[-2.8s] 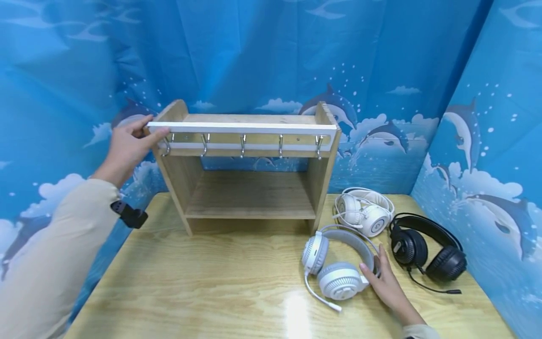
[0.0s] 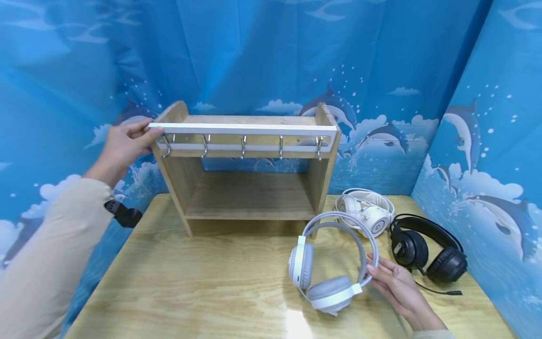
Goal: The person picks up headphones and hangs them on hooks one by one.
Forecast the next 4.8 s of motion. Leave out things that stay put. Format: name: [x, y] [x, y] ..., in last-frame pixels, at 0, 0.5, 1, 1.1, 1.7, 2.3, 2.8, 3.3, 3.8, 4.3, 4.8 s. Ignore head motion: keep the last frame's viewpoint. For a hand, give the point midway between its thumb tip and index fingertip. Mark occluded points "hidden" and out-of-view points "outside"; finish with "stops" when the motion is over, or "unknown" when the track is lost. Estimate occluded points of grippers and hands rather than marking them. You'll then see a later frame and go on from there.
grey and white headset: [331, 264] [320, 262] [298, 252] [292, 250] [258, 242] [229, 232] [205, 222] [193, 212] [185, 200] [183, 196] [179, 194]
right hand: [369, 262] [358, 253] [333, 241] [326, 239] [293, 227] [264, 215] [239, 204] [226, 192] [217, 181] [214, 177] [207, 176]

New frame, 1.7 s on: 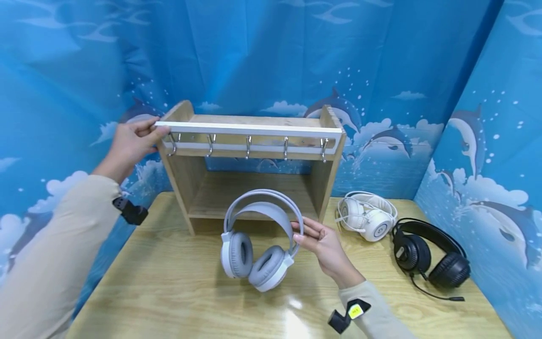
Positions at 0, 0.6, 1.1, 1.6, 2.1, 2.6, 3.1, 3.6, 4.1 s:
grey and white headset: [261, 242] [233, 232] [209, 221] [197, 210] [190, 199] [188, 194] [183, 192] stops
right hand: [296, 228] [267, 216] [243, 204] [230, 191] [222, 180] [219, 176] [212, 175] [210, 180] [212, 180]

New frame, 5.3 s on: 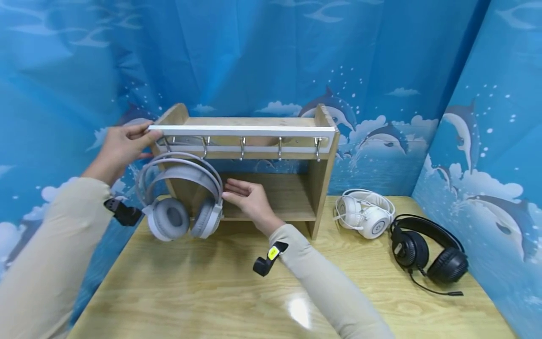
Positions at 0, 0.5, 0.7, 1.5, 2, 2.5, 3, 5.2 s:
right hand: [224, 187] [247, 195] [264, 199] [352, 210] [385, 215] [422, 217] [455, 226] [467, 249]

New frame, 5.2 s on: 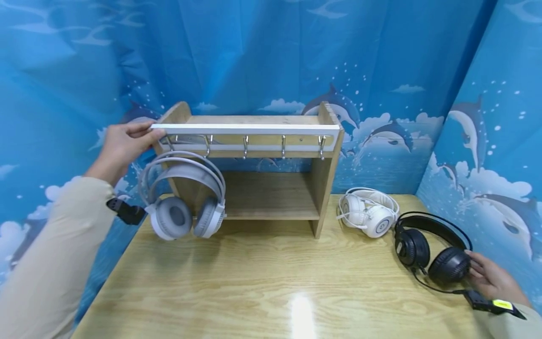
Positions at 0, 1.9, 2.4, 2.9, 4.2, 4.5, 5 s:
black headset: [434, 250] [435, 249] [433, 247] [430, 244] [429, 243] [424, 237] [404, 230]

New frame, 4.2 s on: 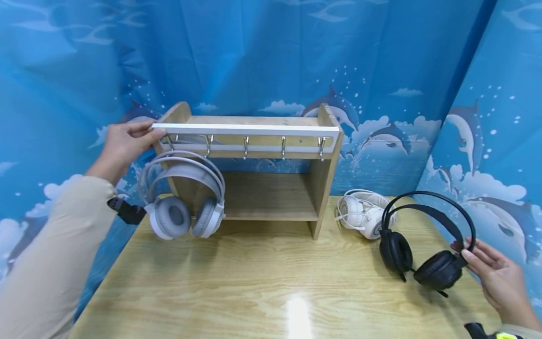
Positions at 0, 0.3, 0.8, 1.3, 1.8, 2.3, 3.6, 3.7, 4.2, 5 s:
black headset: [426, 244] [421, 239] [401, 231] [374, 226] [343, 223] [312, 229] [255, 214] [252, 212] [247, 208] [246, 202]
right hand: [465, 243] [462, 237] [440, 229] [413, 223] [381, 217] [349, 220] [292, 201] [289, 200] [282, 197] [281, 194]

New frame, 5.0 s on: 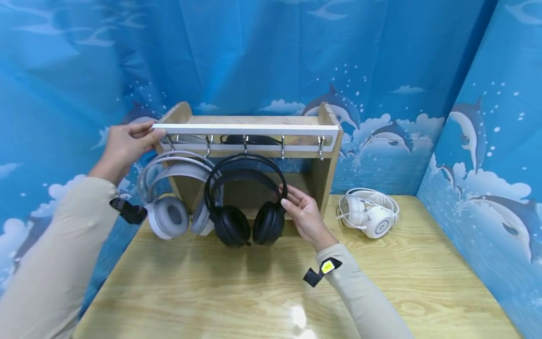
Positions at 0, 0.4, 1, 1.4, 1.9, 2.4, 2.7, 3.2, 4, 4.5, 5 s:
right hand: [281, 193] [281, 192] [283, 191] [284, 191] [290, 192] [302, 202] [312, 208] [336, 213] [373, 212] [385, 206] [393, 203]

